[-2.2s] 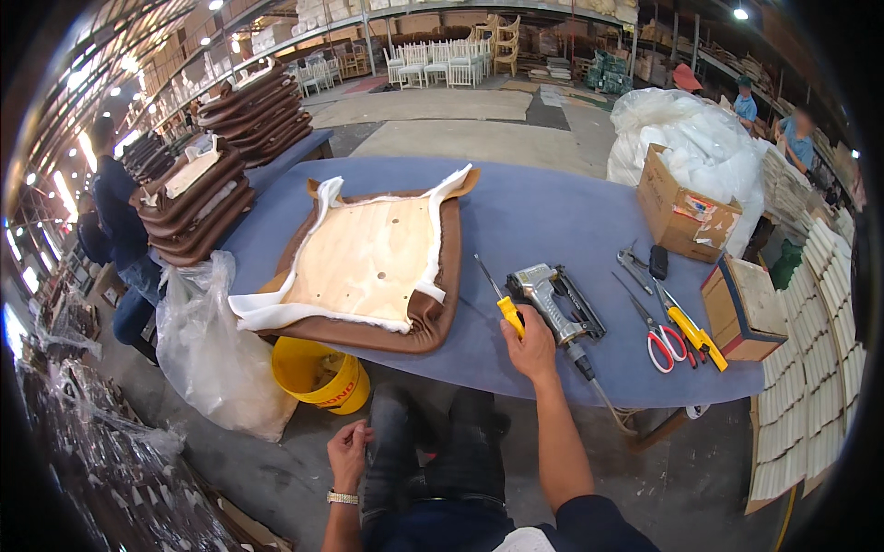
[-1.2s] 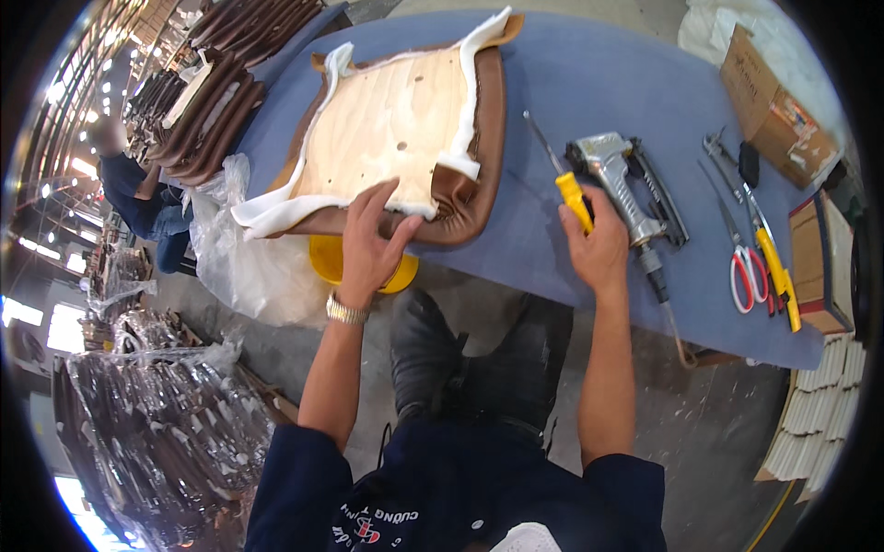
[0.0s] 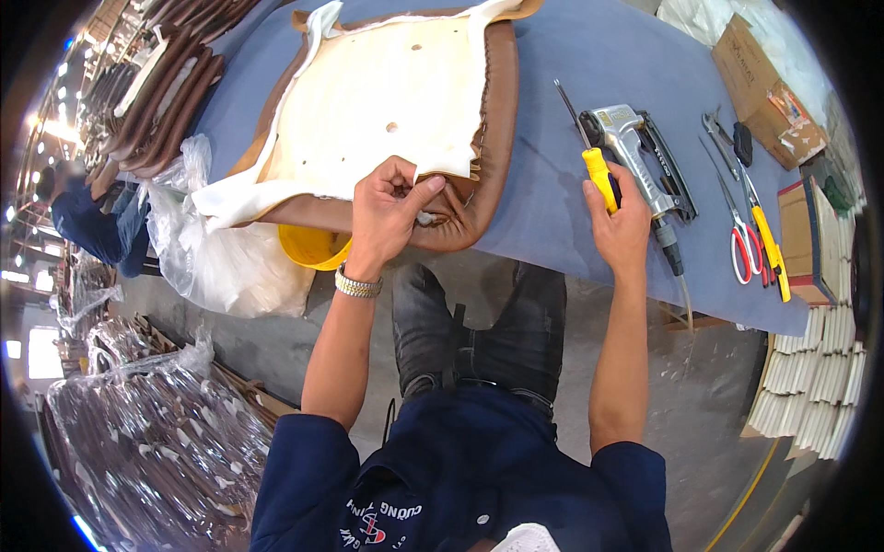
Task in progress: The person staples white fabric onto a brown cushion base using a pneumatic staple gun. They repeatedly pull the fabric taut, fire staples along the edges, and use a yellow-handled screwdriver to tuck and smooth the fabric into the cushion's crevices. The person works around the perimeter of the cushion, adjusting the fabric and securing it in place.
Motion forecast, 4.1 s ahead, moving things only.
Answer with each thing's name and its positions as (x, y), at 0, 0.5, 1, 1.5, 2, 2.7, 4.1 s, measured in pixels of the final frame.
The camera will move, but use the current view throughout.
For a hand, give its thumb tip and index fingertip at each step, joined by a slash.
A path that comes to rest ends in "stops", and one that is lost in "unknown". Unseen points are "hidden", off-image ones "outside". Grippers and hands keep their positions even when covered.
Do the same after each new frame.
brown seat cushion with plywood base: (384, 113) (376, 116) (374, 120) (371, 131) (371, 142) (371, 148) (366, 137)
yellow-handled screwdriver: (591, 155) (606, 155) (713, 176) (711, 185) stops
silver pneumatic staple gun: (638, 161) (638, 161) (638, 161) (623, 141) (566, 260) (532, 295) (506, 321)
left hand: (437, 179)/(427, 185) (460, 206)/(438, 188) (450, 190)/(446, 180) (452, 215)/(434, 195) (441, 206)/(442, 192) (442, 213)/(440, 204) (439, 213)/(424, 196)
right hand: (586, 183)/(603, 167) (597, 184)/(615, 166) (697, 196)/(711, 188) (633, 170)/(643, 141) (569, 303)/(572, 299) (514, 339)/(521, 310) (492, 348)/(499, 322)

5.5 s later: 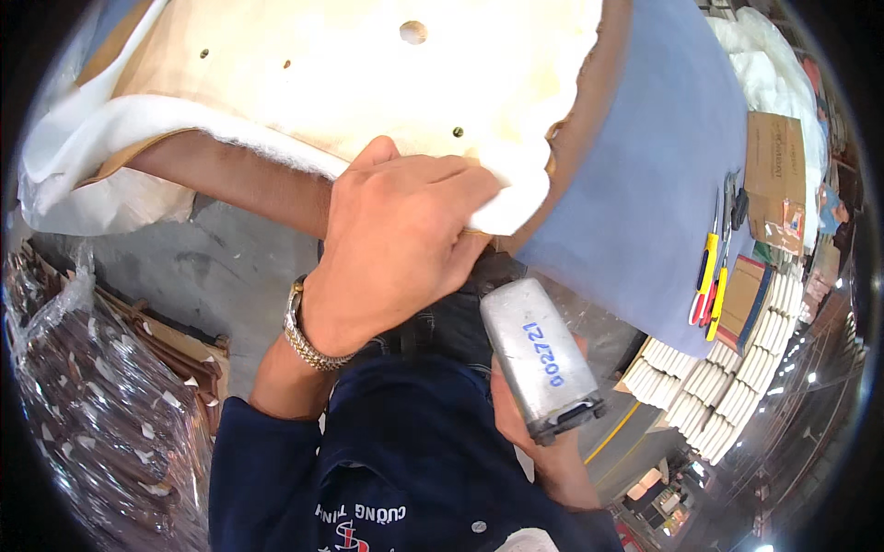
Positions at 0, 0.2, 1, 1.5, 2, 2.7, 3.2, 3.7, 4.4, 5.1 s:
brown seat cushion with plywood base: (380, 62) (380, 77) (375, 5) (359, 26) (359, 38) (382, 4) outside outside outside outside
yellow-handled screwdriver: (711, 244) (711, 244) (711, 244) (711, 244) (711, 244) (711, 244) (705, 229) (578, 296) (552, 293) (493, 291)
silver pneumatic staple gun: (536, 352) (521, 322) (490, 299) (492, 321) (509, 326) (649, 219) (653, 202) stops
left hand: (503, 215)/(490, 194) (488, 194)/(476, 170) (445, 172)/(435, 142) (462, 178)/(440, 157) (474, 192)/(452, 173) (473, 151)/(448, 112) (454, 151)/(426, 111) (472, 152)/(430, 114) (455, 158)/(444, 137) (433, 151)/(457, 129)
right hand: (477, 375)/(512, 329) (476, 351)/(503, 309) (461, 340)/(495, 288) (449, 345)/(498, 295) (459, 347)/(510, 295) (628, 234)/(658, 198) (701, 244)/(712, 238) (572, 320)/(577, 287) (573, 354)/(563, 299) (500, 326)/(493, 281)

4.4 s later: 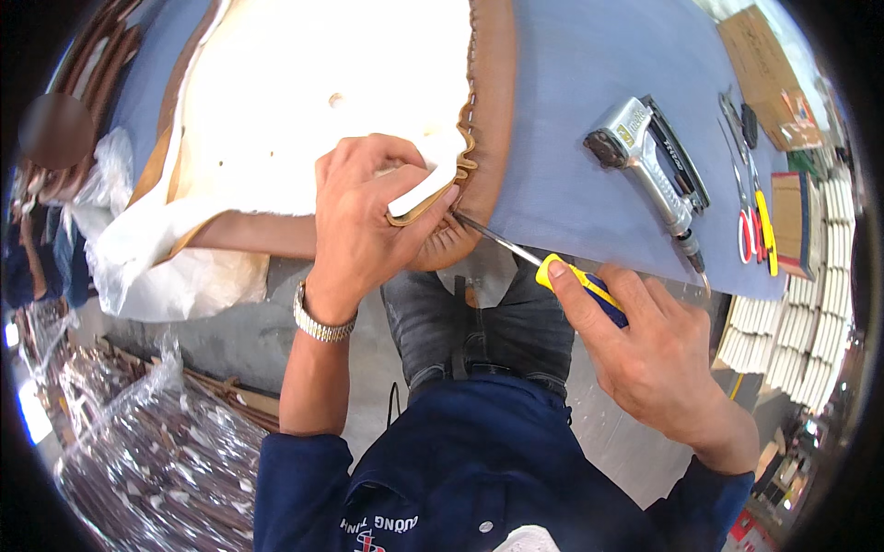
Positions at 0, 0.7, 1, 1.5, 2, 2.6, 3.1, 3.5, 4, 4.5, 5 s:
brown seat cushion with plywood base: (331, 99) (322, 104) (331, 96) (327, 89) (319, 117) (319, 117) (331, 113) (331, 110) (348, 133) (298, 142) (304, 143)
yellow-handled screwdriver: (550, 270) (522, 291) (522, 278) (520, 267) (615, 296) (710, 176) stops
silver pneumatic staple gun: (649, 159) (649, 159) (649, 159) (649, 159) (649, 159) (635, 144) (600, 258) (566, 250) (585, 267) (552, 287) (517, 308)
left hand: (445, 192)/(431, 180) (428, 193)/(438, 170) (426, 186)/(425, 153) (435, 179)/(410, 116) (446, 181)/(407, 117) (454, 174)/(420, 167) (459, 169)/(423, 165) (461, 174)/(434, 166) (465, 211)/(448, 207) (393, 223)/(342, 180) (387, 223)/(368, 213)
right hand: (601, 325)/(561, 273) (538, 321)/(525, 284) (536, 295)/(524, 280) (543, 277)/(500, 270) (653, 317)/(648, 281) (647, 180)/(654, 136) (571, 296)/(579, 264) (543, 288)/(549, 251) (558, 293)/(552, 260) (524, 333)/(526, 304) (484, 347)/(494, 296)

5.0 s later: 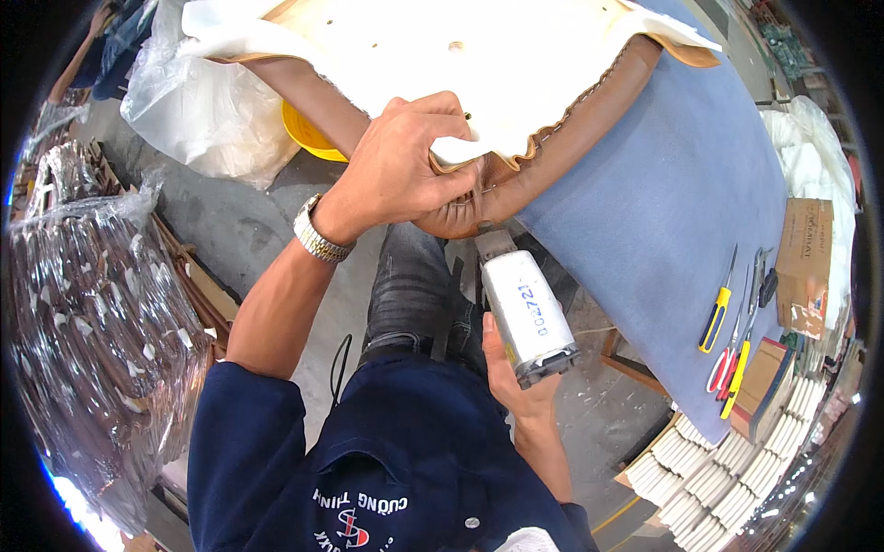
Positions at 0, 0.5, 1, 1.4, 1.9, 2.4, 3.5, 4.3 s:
brown seat cushion with plywood base: (449, 58) (446, 67) (443, 64) (443, 81) (440, 44) (536, 39) (544, 51) (519, 56)
yellow-handled screwdriver: (722, 299) (722, 299) (722, 299) (722, 299) (722, 299) (722, 299) (711, 305) (769, 306)
silver pneumatic staple gun: (525, 310) (520, 311) (516, 303) (547, 304) (611, 288) (746, 246) stops
left hand: (470, 168)/(459, 150) (485, 179)/(480, 154) (482, 182)/(486, 161) (473, 194)/(490, 173) (489, 146)/(481, 131) (632, 160)/(618, 138) (642, 159)/(623, 143) (624, 172)/(599, 147)
right hand: (478, 329)/(515, 287) (478, 319)/(510, 283) (486, 317)/(519, 274) (517, 326)/(529, 291) (595, 304)/(623, 268) (733, 284)/(740, 278) (712, 297)/(717, 297) (737, 282)/(744, 250)

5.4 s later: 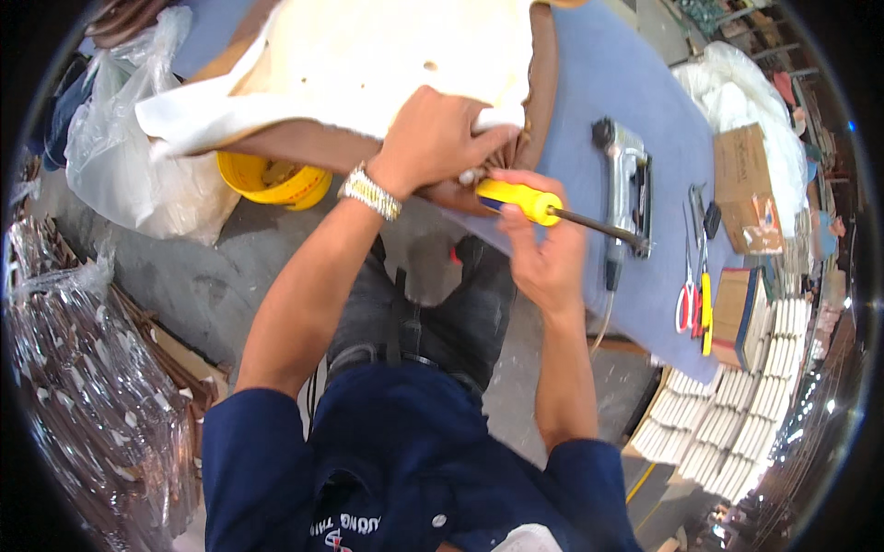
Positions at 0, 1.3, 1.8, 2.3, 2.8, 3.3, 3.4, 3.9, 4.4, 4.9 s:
brown seat cushion with plywood base: (401, 66) (312, 71) (306, 24) outside outside (408, 7) (441, 32) (422, 28) (335, 53) (186, 75)
yellow-handled screwdriver: (550, 210) (631, 141) (628, 148) stops
left hand: (519, 132)/(484, 116) (243, 236)/(251, 211) (282, 164)/(198, 158) unknown
right hand: (520, 202)/(520, 180) (626, 134)/(645, 129) (529, 45)/(533, 51) (546, 114)/(550, 123) (547, 116)/(550, 117) (562, 143)/(562, 139) (559, 172)/(559, 158) (595, 182)/(588, 176) (573, 203)/(556, 131) (308, 354)/(293, 98)

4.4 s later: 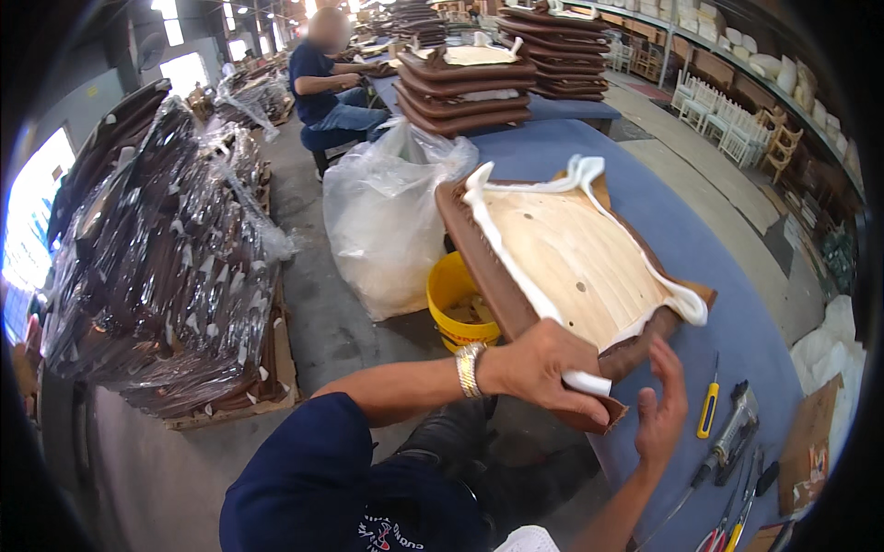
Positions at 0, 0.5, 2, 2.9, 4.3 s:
brown seat cushion with plywood base: (566, 262) (546, 246) (605, 293) (577, 281) (570, 272)
silver pneumatic staple gun: (735, 431) (735, 431) (735, 431) (736, 422) (617, 433)
left hand: (597, 421)/(599, 389) (610, 217)/(597, 198) (548, 409)/(599, 343) (567, 352)/(578, 340) (562, 279)/(548, 265)
right hand: (643, 392)/(652, 354) (497, 360)/(553, 272) (601, 368)/(600, 372) (735, 419)/(750, 417) (596, 435)/(614, 425)

